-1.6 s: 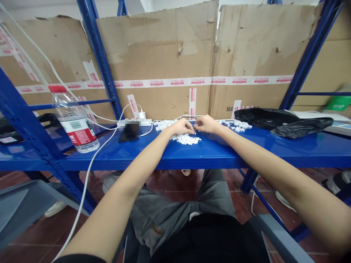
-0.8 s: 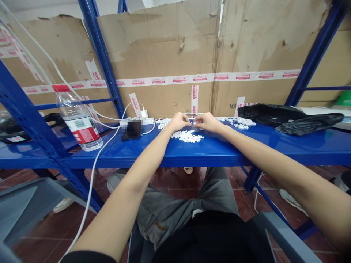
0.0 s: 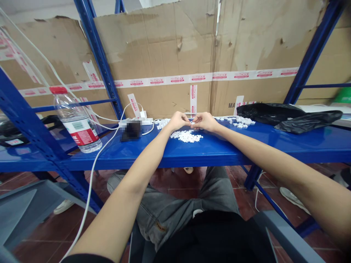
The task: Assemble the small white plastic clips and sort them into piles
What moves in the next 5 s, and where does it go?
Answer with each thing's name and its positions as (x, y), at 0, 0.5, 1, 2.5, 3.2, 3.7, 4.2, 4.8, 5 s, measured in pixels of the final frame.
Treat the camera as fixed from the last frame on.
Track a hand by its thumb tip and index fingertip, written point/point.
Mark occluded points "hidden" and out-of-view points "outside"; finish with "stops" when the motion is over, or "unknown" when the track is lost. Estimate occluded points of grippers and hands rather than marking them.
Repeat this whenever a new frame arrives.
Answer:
right hand: (189, 129)/(194, 124) (189, 129)/(193, 124) (190, 129)/(194, 124) (191, 126)/(190, 121) (191, 131)/(191, 131) (193, 130)/(192, 130) (195, 129)/(193, 129) (196, 126)/(192, 126) (197, 125)/(192, 125)

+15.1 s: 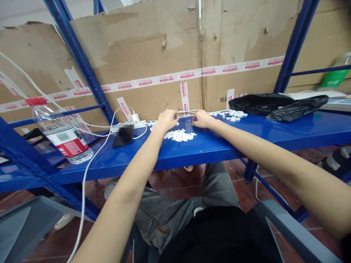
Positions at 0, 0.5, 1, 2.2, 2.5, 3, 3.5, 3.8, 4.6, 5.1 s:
small white plastic clip: hidden hidden hidden (185, 125) (185, 124) (184, 118) stops
left hand: (175, 120)/(177, 120) (160, 122)/(163, 120) (179, 119)/(179, 121) (182, 125)/(183, 126) (183, 124)/(184, 125) (184, 120)/(184, 122) (183, 119)/(185, 120) stops
right hand: (194, 122)/(194, 123) (191, 124)/(197, 124) (187, 124)/(190, 128) (187, 123)/(190, 127) (187, 122)/(189, 126) (185, 118)/(187, 120) stops

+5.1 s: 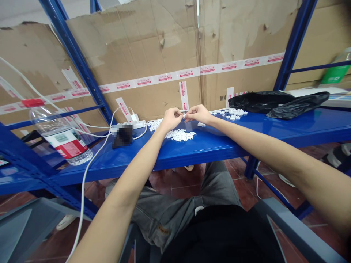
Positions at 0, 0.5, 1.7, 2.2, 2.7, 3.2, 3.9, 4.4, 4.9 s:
right hand: (183, 118)/(186, 117) (183, 118)/(185, 118) (188, 124)/(185, 125) (185, 117)/(184, 117) (183, 116)/(183, 115) (181, 117)/(184, 116) (183, 117)/(185, 116) stops

